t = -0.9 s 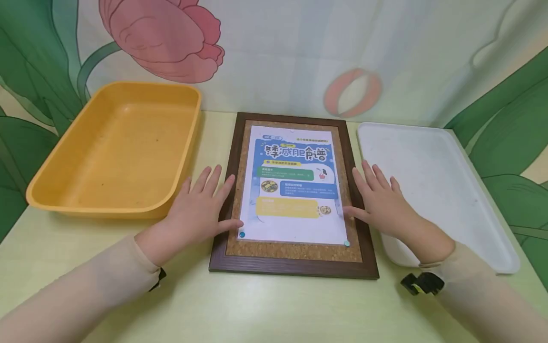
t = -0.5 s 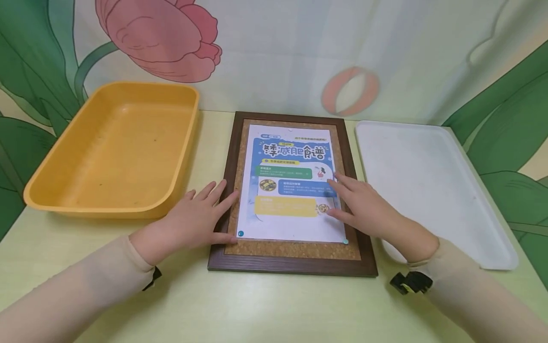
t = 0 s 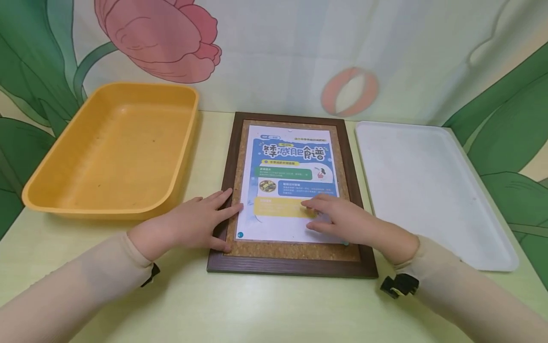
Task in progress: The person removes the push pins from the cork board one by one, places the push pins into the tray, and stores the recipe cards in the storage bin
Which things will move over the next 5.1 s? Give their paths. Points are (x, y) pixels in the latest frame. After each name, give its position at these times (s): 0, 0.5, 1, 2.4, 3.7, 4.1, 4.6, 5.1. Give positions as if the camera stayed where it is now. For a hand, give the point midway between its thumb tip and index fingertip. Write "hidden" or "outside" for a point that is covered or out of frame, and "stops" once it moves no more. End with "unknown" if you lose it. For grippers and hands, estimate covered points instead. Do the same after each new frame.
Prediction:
left hand: (241, 221) (238, 228) (237, 233) (233, 236) stops
right hand: (301, 212) (275, 225) (259, 228) (248, 229) (245, 231) stops

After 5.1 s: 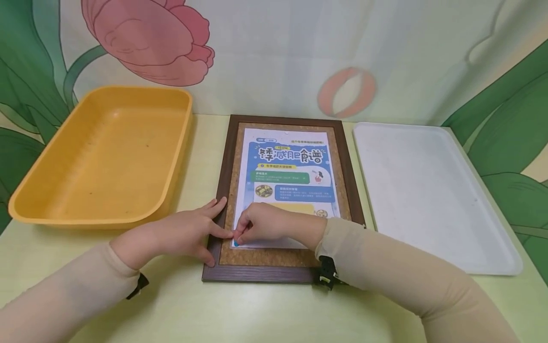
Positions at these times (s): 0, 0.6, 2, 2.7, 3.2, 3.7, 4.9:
blue push pin: (235, 243) (236, 243) (237, 241) (247, 236) (255, 235) (265, 230) (291, 221)
right hand: (239, 237) (240, 237) (241, 235) (250, 229) (258, 229) (267, 225) (291, 217)

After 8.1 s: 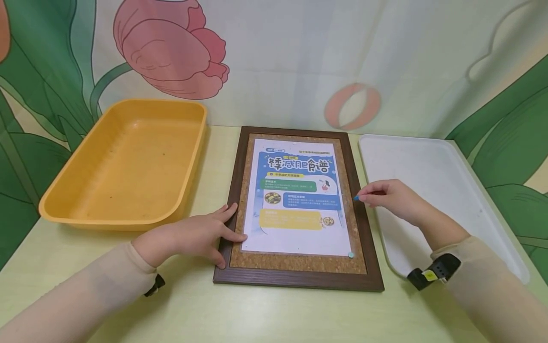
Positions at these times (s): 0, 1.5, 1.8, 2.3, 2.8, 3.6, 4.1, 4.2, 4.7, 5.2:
blue push pin: (357, 198) (383, 177) (386, 176) (388, 175) (384, 182) stops
right hand: (353, 196) (376, 178) (378, 176) (378, 175) (376, 181) (377, 180) (376, 190) (375, 192) (370, 202) (361, 220)

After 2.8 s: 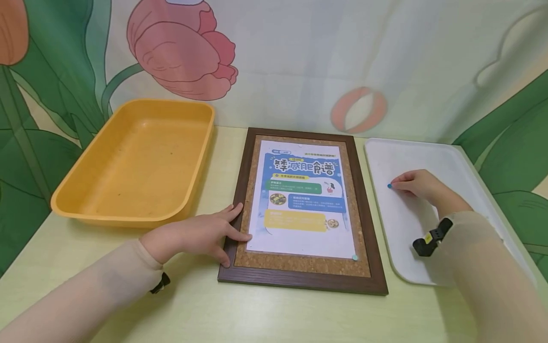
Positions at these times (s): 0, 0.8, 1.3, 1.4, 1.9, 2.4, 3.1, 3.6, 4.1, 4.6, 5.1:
right hand: (381, 185) (382, 184) (381, 193) (380, 195) (375, 205) (365, 222) (351, 241) (349, 244) (349, 249) stops

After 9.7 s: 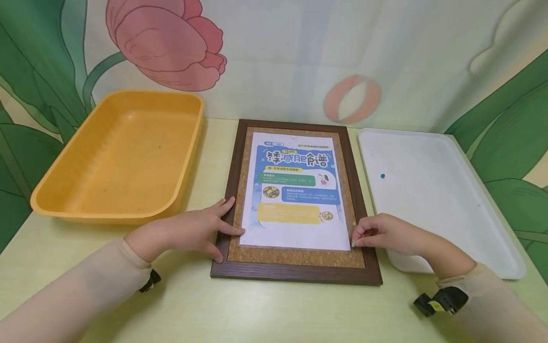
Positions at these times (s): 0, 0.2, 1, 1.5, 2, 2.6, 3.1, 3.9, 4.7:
pale mint-green push pin: (353, 245) (355, 242) (365, 229) (375, 218) (386, 206) (389, 200) (391, 193) (391, 184) (388, 179)
right hand: (349, 239) (351, 238) (360, 226) (370, 214) (379, 202) (383, 197) (384, 190) (383, 182) (380, 180)

